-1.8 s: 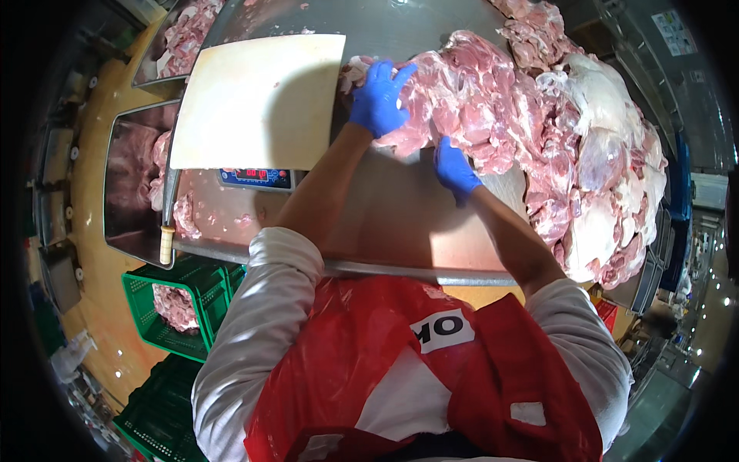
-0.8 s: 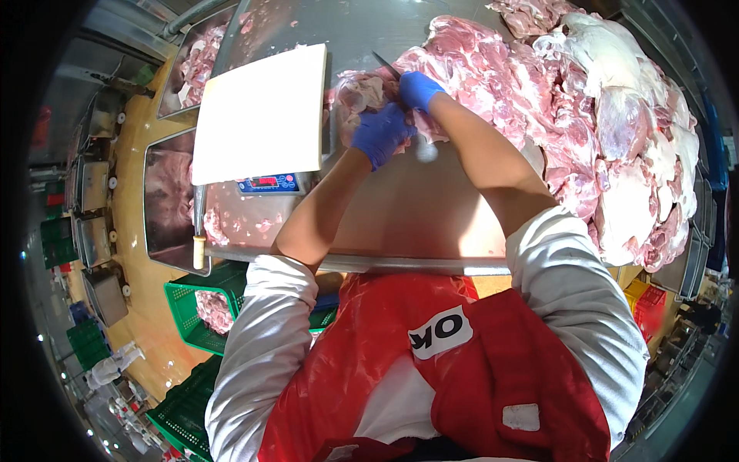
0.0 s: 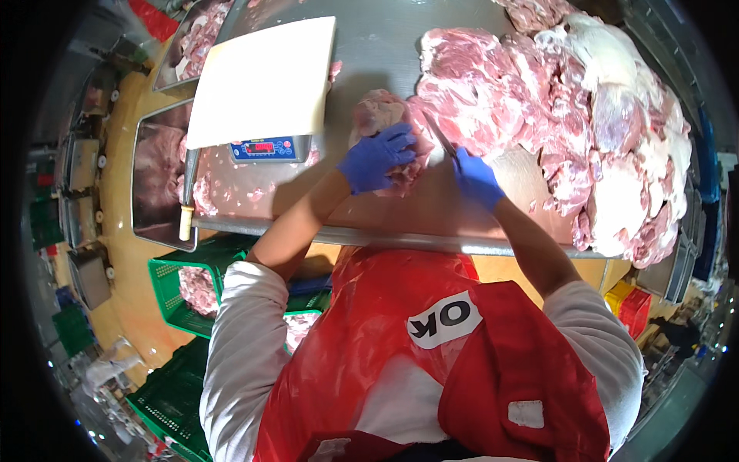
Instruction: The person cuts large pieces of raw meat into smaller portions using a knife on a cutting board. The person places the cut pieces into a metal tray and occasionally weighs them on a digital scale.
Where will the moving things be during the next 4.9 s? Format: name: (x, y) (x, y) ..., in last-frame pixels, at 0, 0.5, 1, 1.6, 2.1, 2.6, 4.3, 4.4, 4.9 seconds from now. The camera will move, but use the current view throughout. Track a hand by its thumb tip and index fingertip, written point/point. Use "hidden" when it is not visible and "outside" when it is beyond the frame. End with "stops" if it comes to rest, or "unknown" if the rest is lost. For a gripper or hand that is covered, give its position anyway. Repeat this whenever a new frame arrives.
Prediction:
black-handled butcher knife: (447, 144) (447, 128) (447, 182) (416, 136) (471, 198) (467, 151) (332, 39) (356, 51) (338, 123)
thick rounded cut of raw meat: (390, 139) (390, 139) (376, 145) (366, 157) (389, 156) (402, 159) (257, 83) (262, 78) (255, 76)
left hand: (399, 174)/(415, 154) (376, 185)/(399, 170) (356, 184)/(373, 183) (335, 206)/(309, 167) (373, 173)/(365, 127) (367, 188)/(354, 147) (236, 73)/(221, 46) (254, 81)/(248, 43) (223, 69)/(221, 58)
right hand: (457, 166)/(458, 158) (457, 151)/(455, 148) (457, 195)/(459, 191) (426, 153)/(430, 152) (488, 209)/(493, 208) (469, 166)/(465, 171) (328, 41)/(328, 51) (353, 63)/(353, 76) (334, 110)/(332, 112)

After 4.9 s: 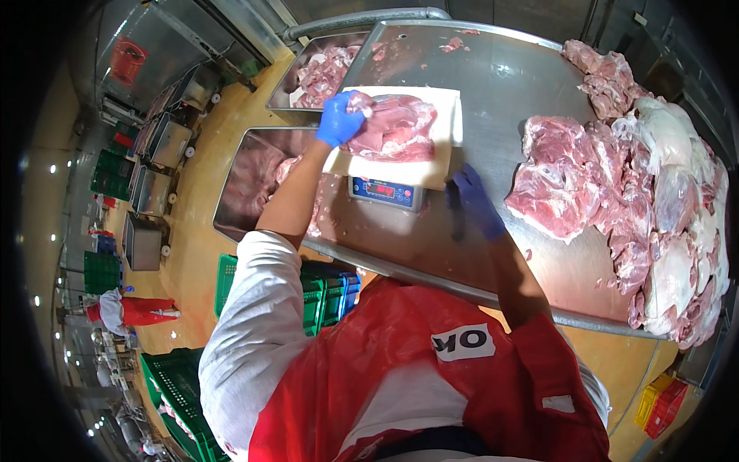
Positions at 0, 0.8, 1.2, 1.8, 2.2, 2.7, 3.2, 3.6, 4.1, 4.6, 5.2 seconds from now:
black-handled butcher knife: (456, 185) (407, 139) (388, 146) (418, 196) (375, 118) (381, 173) (363, 128) (361, 129) (393, 190) (366, 133) (411, 182)
thick rounded cut of raw meat: (390, 127) (373, 120) (371, 121) (343, 131) (353, 131) (349, 132) (356, 131) (384, 125) (376, 128) (378, 117) (378, 117)
large sinewy meat trimming: hidden hidden hidden hidden hidden hidden (327, 144) (353, 152) (337, 150) (315, 153) hidden
left hand: (364, 112)/(363, 102) (361, 110)/(364, 104) (364, 95)/(360, 90) (314, 100)/(316, 99) (321, 84)/(322, 86) (308, 86)/(309, 89) (329, 117)/(330, 108) (355, 138)/(361, 118) (335, 135)/(337, 119) (314, 153)/(318, 137) (283, 66)/(276, 53)
right hand: (455, 173)/(452, 175) (396, 134)/(406, 142) (380, 154)/(391, 155) (412, 212)/(422, 211) (373, 132)/(380, 130) (384, 188)/(389, 179) (366, 148)/(374, 144) (363, 147)/(372, 141) (397, 209)/(404, 200) (370, 153)/(380, 149) (408, 209)/(412, 204)

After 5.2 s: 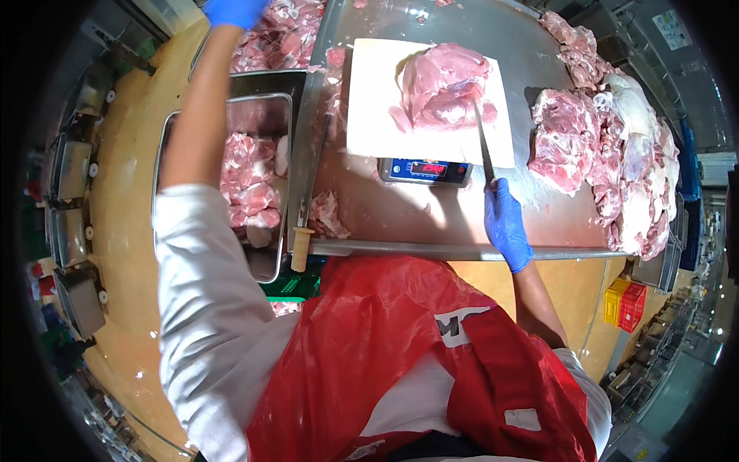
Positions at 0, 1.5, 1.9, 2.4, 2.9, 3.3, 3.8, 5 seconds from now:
black-handled butcher knife: (487, 165) (487, 136) (446, 139) (523, 155) (555, 194) (489, 51) (486, 144) (466, 96)
thick rounded cut of raw meat: (446, 88) (446, 88) (446, 88) (446, 88) (463, 96) (465, 97) (443, 99) (450, 100)
small pink meat trimming: (400, 119) (423, 127) (400, 133) hidden hidden hidden hidden hidden
left hand: outside (426, 140)/(428, 120) (403, 139)/(399, 129) outside (460, 86)/(468, 64) (455, 123)/(469, 87) (411, 85)/(444, 81) (454, 130)/(452, 119)
right hand: (489, 194)/(493, 189) (497, 157)/(500, 152) (461, 162)/(463, 154) (520, 174)/(525, 178) (548, 207)/(545, 213) (486, 55)/(483, 64) (488, 147)/(478, 146) (484, 110)/(479, 102)

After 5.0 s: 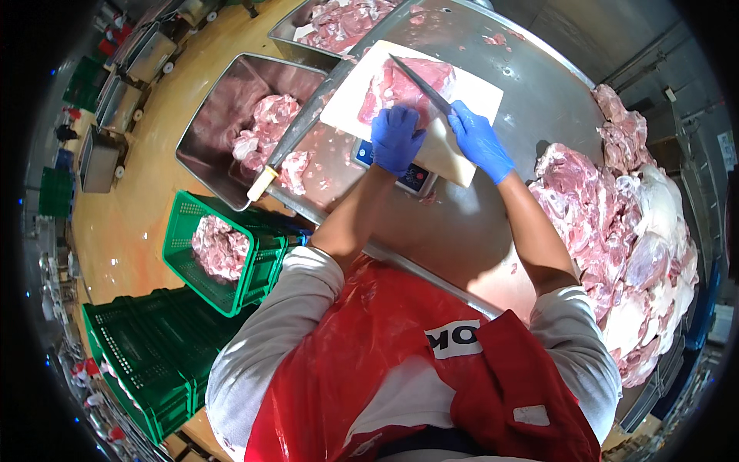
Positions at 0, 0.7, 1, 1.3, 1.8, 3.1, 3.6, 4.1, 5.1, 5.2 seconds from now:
black-handled butcher knife: (438, 100) (396, 89) (461, 161) (413, 133) (444, 165) (381, 87) (422, 199) (529, 200) (468, 93) (452, 100)
thick rounded cut of raw meat: (408, 92) (400, 85) (397, 104) (401, 101) (404, 109) (415, 101) (415, 101) (415, 101) (407, 87) (410, 91)
long pink meat trimming: hidden hidden hidden hidden (374, 126) (353, 100) (325, 84) hidden hidden hidden
left hand: (419, 130)/(415, 117) (405, 117)/(400, 114) (388, 128)/(380, 123) (384, 134)/(377, 129) (370, 129)/(363, 123) (352, 108)/(347, 96) (328, 66)/(331, 59) outside (397, 76)/(398, 65) (406, 94)/(402, 59)
right hand: (451, 117)/(452, 111) (426, 118)/(423, 108) (474, 174)/(473, 165) (429, 155)/(433, 148) (462, 183)/(465, 177) (378, 102)/(389, 97) (426, 222)/(434, 214) (519, 199)/(511, 205) (457, 88)/(451, 90) (448, 94)/(441, 94)

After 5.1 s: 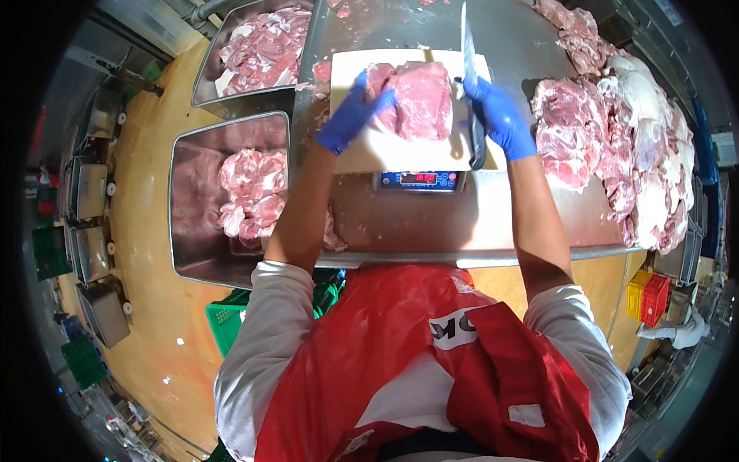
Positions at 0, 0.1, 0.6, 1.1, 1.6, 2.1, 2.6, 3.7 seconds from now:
black-handled butcher knife: (471, 81) (456, 93) (462, 77) (503, 140) (501, 110) (493, 94) (471, 105) (513, 172)
thick rounded cut of raw meat: (409, 99) (412, 101) (419, 100) (424, 116) (432, 109) (428, 117) (435, 106) (438, 114)
left hand: (391, 92)/(376, 76) (408, 106)/(380, 69) (404, 95)/(394, 62) (397, 92)/(405, 59) (418, 123)/(423, 69) (428, 150)/(369, 121) (398, 89)/(410, 54) (448, 76)/(442, 46)
right hand: (460, 80)/(450, 83) (451, 88)/(440, 89) (463, 71)/(455, 77) (495, 150)/(486, 140) (497, 111)/(486, 108) (486, 87)/(473, 86) (470, 108)/(461, 114) (539, 187)/(535, 178)

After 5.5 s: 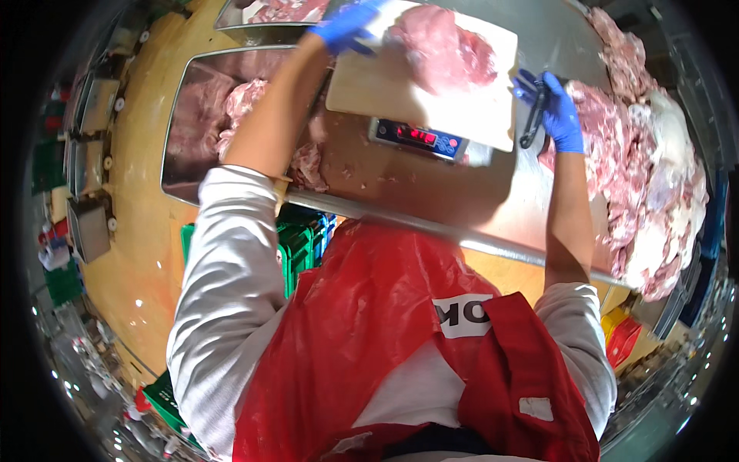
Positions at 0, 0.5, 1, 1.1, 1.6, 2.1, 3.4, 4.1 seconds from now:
black-handled butcher knife: (543, 92) (428, 67) (226, 56) (251, 68) (572, 173) (597, 294) (601, 227) (597, 237)
thick rounded cut of raw meat: (443, 49) (238, 146) (115, 182) (115, 182) (115, 182) hidden hidden hidden
broad flat slab of raw meat: (587, 139) (587, 139) (587, 139) (587, 139) (587, 139) (608, 154) (563, 166) (582, 150)
left hand: (376, 1)/outside (333, 80)/(341, 63) (162, 170)/(167, 165) (179, 208)/(183, 203) (262, 102)/(267, 88) (567, 199)/(583, 176) (527, 156)/(538, 153) (565, 170)/(573, 147)
right hand: (546, 73)/(533, 71) (433, 78)/(422, 76) (222, 58)/(225, 64) (257, 72)/(257, 81) (595, 148)/(577, 133) (596, 290)/(589, 292) (598, 229)/(591, 227) (599, 235)/(589, 232)

